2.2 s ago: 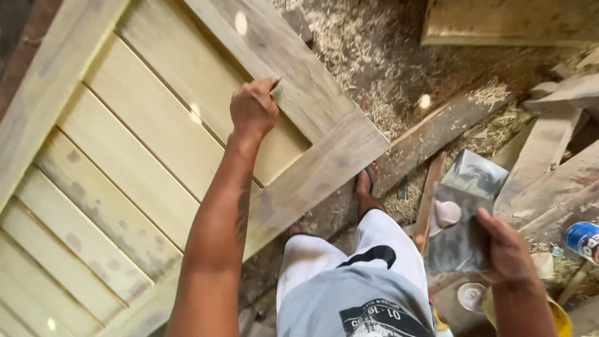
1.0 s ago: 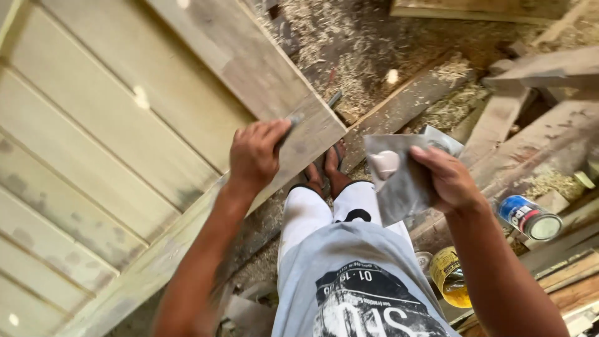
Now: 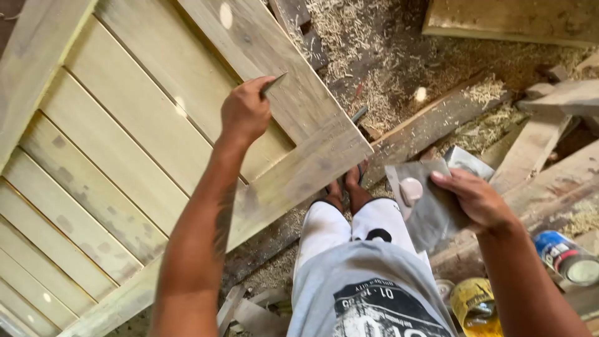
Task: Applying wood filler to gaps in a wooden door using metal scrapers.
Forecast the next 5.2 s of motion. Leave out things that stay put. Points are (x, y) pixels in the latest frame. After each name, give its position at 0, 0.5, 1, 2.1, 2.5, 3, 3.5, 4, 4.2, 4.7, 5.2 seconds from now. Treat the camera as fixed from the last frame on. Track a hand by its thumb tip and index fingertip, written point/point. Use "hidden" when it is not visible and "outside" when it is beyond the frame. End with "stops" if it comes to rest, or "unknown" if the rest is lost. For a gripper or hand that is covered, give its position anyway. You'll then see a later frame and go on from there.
small metal scraper: (271, 85) (287, 85) (296, 91) (368, 193) (302, 134) (288, 64) (312, 119) (354, 166) (367, 190) (283, 126) (294, 111)
wide metal scraper with pink filler: (426, 206) (434, 213) (433, 216) (417, 204) (425, 200) (441, 214) (431, 216) (396, 192) (401, 185) (438, 183) (438, 214)
left hand: (264, 94)/(275, 79) (285, 95)/(285, 79) (290, 95)/(294, 84) (366, 226)/(389, 210) (298, 135)/(316, 129) (278, 74)/(291, 60) (315, 127)/(323, 111) (363, 189)/(367, 163) (370, 212)/(387, 193) (274, 138)/(281, 114) (295, 119)/(302, 105)
right hand: (439, 174)/(431, 188) (446, 186)/(435, 193) (445, 191)/(433, 196) (415, 168)/(401, 177) (441, 174)/(427, 175) (452, 188)/(442, 195) (442, 188)/(428, 193) (405, 166)/(394, 170) (405, 161)/(384, 163) (449, 156)/(423, 160) (451, 189)/(432, 190)

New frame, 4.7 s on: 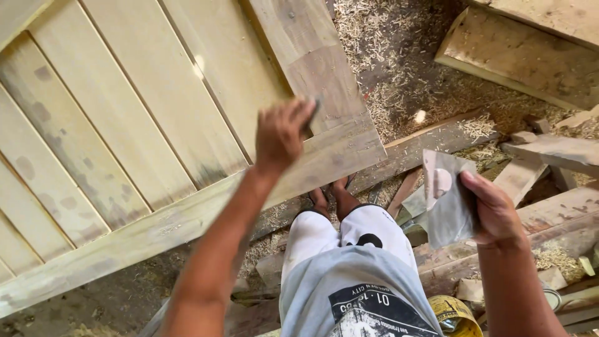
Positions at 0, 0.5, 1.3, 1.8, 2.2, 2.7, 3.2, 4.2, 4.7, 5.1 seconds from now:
small metal scraper: (310, 112) (319, 101) (350, 210) (252, 237) (204, 247) (174, 266) (198, 283) (154, 279) (139, 279) (91, 310)
wide metal scraper with pink filler: (451, 198) (438, 229) (390, 201) (360, 216) (308, 249) (252, 271) (242, 256) (229, 241) (224, 221) (193, 248)
left hand: (297, 123)/(311, 99) (318, 109)/(329, 96) (348, 232)/(366, 220) (253, 253)/(250, 236) (202, 252)/(195, 233) (170, 267)/(168, 248) (197, 285)/(192, 265) (167, 298)/(159, 291) (149, 288)/(133, 278) (96, 319)/(84, 304)
right hand: (468, 175)/(441, 174) (454, 208)/(436, 206) (395, 176)/(377, 180) (365, 188)/(356, 189) (311, 218)/(310, 222) (239, 242)/(249, 240) (225, 232)/(241, 232) (217, 217)/(218, 219) (212, 198)/(214, 199) (184, 230)/(188, 230)

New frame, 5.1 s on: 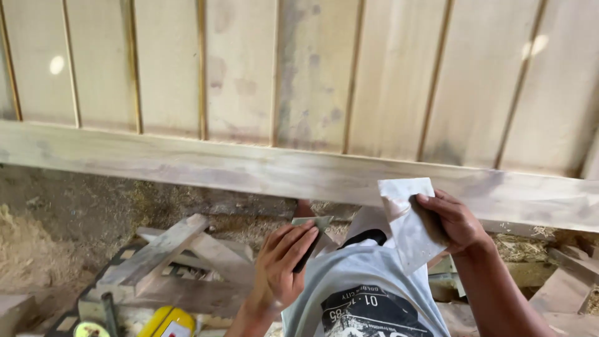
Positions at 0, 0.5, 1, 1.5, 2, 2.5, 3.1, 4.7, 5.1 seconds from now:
small metal scraper: (309, 238) (209, 256) (216, 227) (211, 198) (115, 189) (99, 192) (105, 199) (57, 324) outside
wide metal scraper with pink filler: (414, 223) (321, 234) (331, 216) (321, 205) (259, 221) (215, 224) (243, 225) outside outside
left hand: (303, 251)/(312, 228) (210, 265)/(212, 242) (211, 237)/(218, 213) (200, 216)/(214, 190) (111, 202)/(123, 181) (90, 203)/(104, 186) (100, 207)/(114, 188) (52, 332)/(48, 318) unknown
right hand: (420, 199)/(405, 199) (326, 207)/(317, 212) (334, 187)/(326, 188) (328, 186)/(320, 190) (269, 197)/(265, 198) (227, 204)/(227, 205) (262, 206)/(260, 207) outside outside

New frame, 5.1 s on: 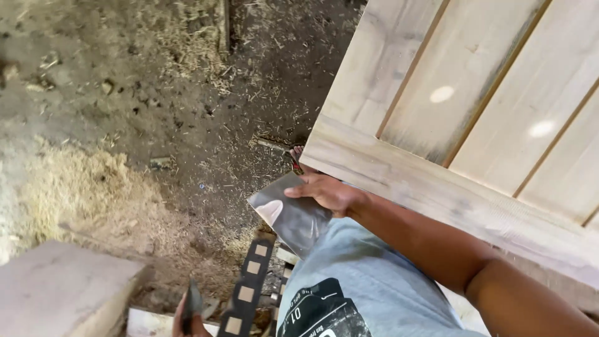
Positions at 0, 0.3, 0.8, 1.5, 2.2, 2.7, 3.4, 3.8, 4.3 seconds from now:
small metal scraper: (232, 300) (163, 243) (130, 88) (273, 109) (314, 113) (307, 128) (257, 15) outside outside
wide metal scraper with pink filler: (292, 213) (252, 162) (244, 123) (270, 208) (295, 254) (299, 252) (293, 90) outside outside
right hand: (290, 191)/(284, 196) (261, 153)/(249, 147) (261, 102)/(259, 106) (290, 205)/(288, 196) (311, 255)/(306, 245) (319, 250)/(314, 241) (323, 83)/(312, 73) outside outside

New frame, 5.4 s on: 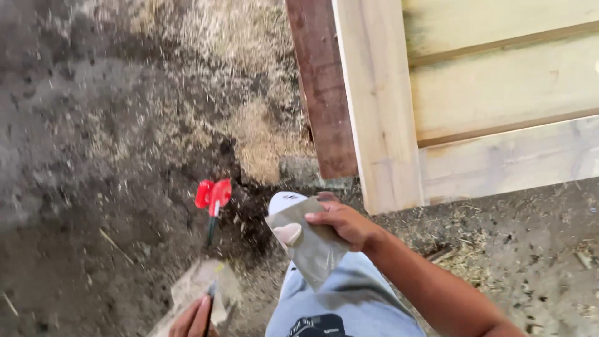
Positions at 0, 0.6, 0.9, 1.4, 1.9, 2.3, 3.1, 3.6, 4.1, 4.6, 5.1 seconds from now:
small metal scraper: (210, 301) (145, 186) (110, 111) outside outside outside outside outside outside outside outside
wide metal scraper with pink filler: (309, 240) (238, 124) (209, 44) outside outside outside outside outside outside (263, 24) (256, 23)
left hand: (214, 312)/(210, 295) (133, 200)/(136, 191) (95, 130)/(101, 109) outside outside outside outside outside outside outside outside
right hand: (309, 214)/(296, 212) (246, 96)/(237, 98) (217, 15)/(211, 24) outside outside outside outside outside (318, 2)/(310, 11) (278, 30)/(274, 40) (272, 29)/(269, 37)

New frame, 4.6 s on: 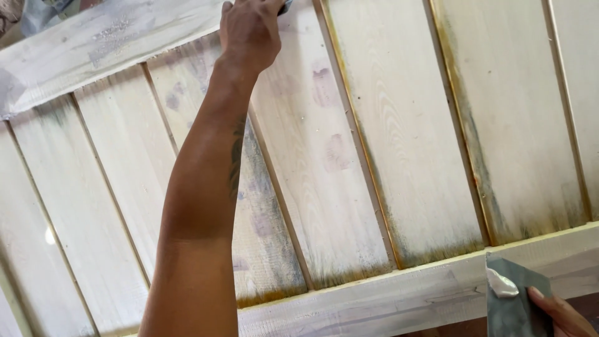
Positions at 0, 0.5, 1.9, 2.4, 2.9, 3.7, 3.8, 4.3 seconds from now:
small metal scraper: (282, 6) (287, 35) (303, 273) (167, 60) (185, 63) (275, 173) (283, 243) (225, 268)
wide metal scraper with pink filler: (518, 300) (509, 303) (407, 240) (495, 260) (499, 272) (442, 231) (400, 226) (374, 224)
left hand: (268, 5)/(283, 6) (272, 44)/(283, 23) (310, 312)/(324, 285) (140, 68)/(160, 52) (174, 71)/(179, 52) (274, 193)/(285, 164) (297, 262)/(293, 253) (248, 278)/(235, 286)
right hand: (531, 288)/(519, 283) (519, 290)/(507, 284) (408, 209)/(396, 209) (494, 230)/(487, 232) (501, 253)/(496, 254) (449, 214)/(442, 193) (413, 217)/(399, 188) (370, 190)/(356, 189)

